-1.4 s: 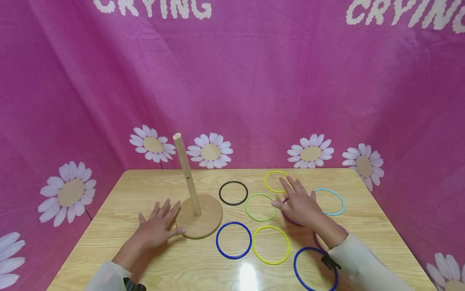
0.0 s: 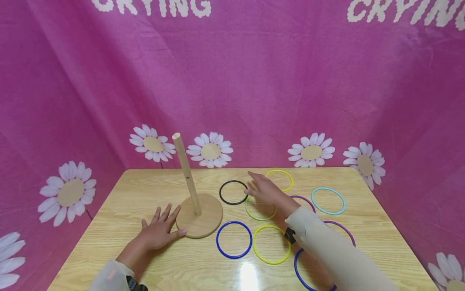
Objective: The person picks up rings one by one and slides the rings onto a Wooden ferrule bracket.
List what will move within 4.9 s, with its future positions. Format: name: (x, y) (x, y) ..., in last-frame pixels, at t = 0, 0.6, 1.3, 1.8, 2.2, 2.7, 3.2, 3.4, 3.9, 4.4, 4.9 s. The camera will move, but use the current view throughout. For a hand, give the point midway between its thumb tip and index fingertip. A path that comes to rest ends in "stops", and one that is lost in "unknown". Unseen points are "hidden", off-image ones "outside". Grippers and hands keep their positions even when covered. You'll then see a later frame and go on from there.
black ring: (234, 192) (234, 192) (234, 192) (234, 193) (234, 192) (234, 190) (233, 184) (232, 181) (228, 172) (218, 161) (208, 141)
right hand: (249, 178) (242, 176) (242, 180) (243, 181) (244, 181) (245, 179) (244, 174) (243, 171) (239, 163) (231, 151) (222, 131)

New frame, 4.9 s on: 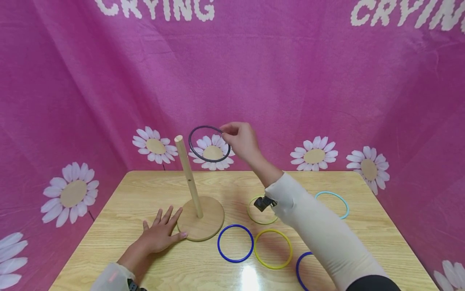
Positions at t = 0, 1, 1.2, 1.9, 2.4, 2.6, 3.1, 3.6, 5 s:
black ring: (210, 144) (189, 152) (190, 156) (195, 177) (197, 189) (198, 194) (200, 204) (202, 211) (203, 216)
right hand: (225, 133) (206, 139) (207, 143) (210, 163) (213, 175) (213, 179) (215, 188) (217, 195) (223, 194)

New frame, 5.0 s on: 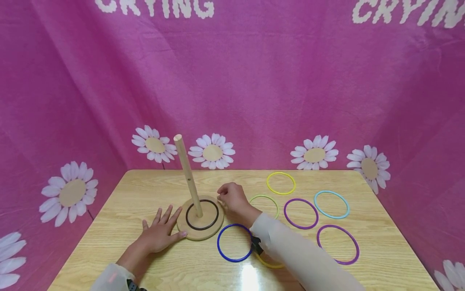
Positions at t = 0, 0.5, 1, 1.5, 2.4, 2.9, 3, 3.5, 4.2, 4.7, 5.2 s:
small yellow ring: (281, 183) (281, 183) (281, 183) (281, 183) (280, 183) (279, 183) (279, 183) (273, 180) (251, 175) (233, 168) (216, 153)
right hand: (222, 193) (240, 181) (266, 173) (288, 171) (292, 178) (292, 177) (292, 177) (287, 173) (265, 166) (247, 159) (232, 144)

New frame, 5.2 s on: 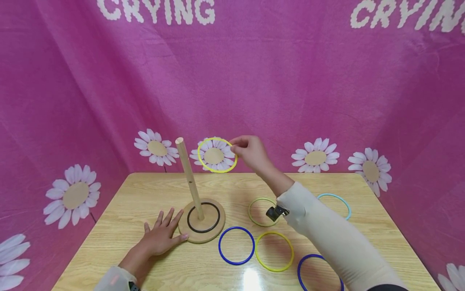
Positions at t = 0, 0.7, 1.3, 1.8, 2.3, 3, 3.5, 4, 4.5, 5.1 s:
small yellow ring: (217, 155) (201, 138) (189, 153) (193, 172) (199, 195) (203, 212) stops
right hand: (233, 147) (220, 130) (208, 143) (211, 162) (216, 183) (220, 199) (220, 202) (219, 203) (227, 196) (254, 185)

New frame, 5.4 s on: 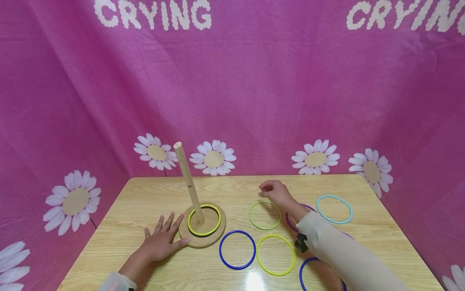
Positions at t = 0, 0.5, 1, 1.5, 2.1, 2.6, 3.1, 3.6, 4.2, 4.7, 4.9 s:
light green ring: (265, 215) (265, 215) (264, 215) (262, 214) (257, 208) (239, 192) (222, 167) (207, 148) (191, 152) (194, 172) (196, 180)
right hand: (261, 189) (265, 195) (266, 199) (267, 200) (265, 197) (249, 182) (235, 158) (221, 139) (208, 142) (210, 160) (212, 167)

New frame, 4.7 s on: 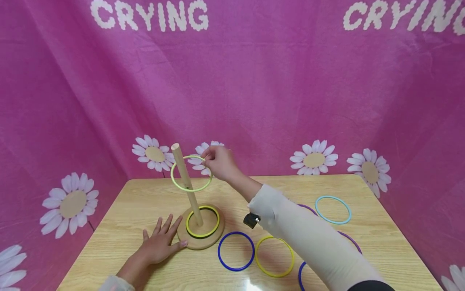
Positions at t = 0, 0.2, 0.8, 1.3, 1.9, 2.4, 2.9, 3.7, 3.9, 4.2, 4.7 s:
light green ring: (192, 173) (194, 181) (200, 200) (202, 212) (203, 219) stops
right hand: (208, 161) (210, 168) (215, 187) (219, 198) (219, 207) (219, 205) (235, 197) (296, 186) (310, 187) (328, 188) (338, 195)

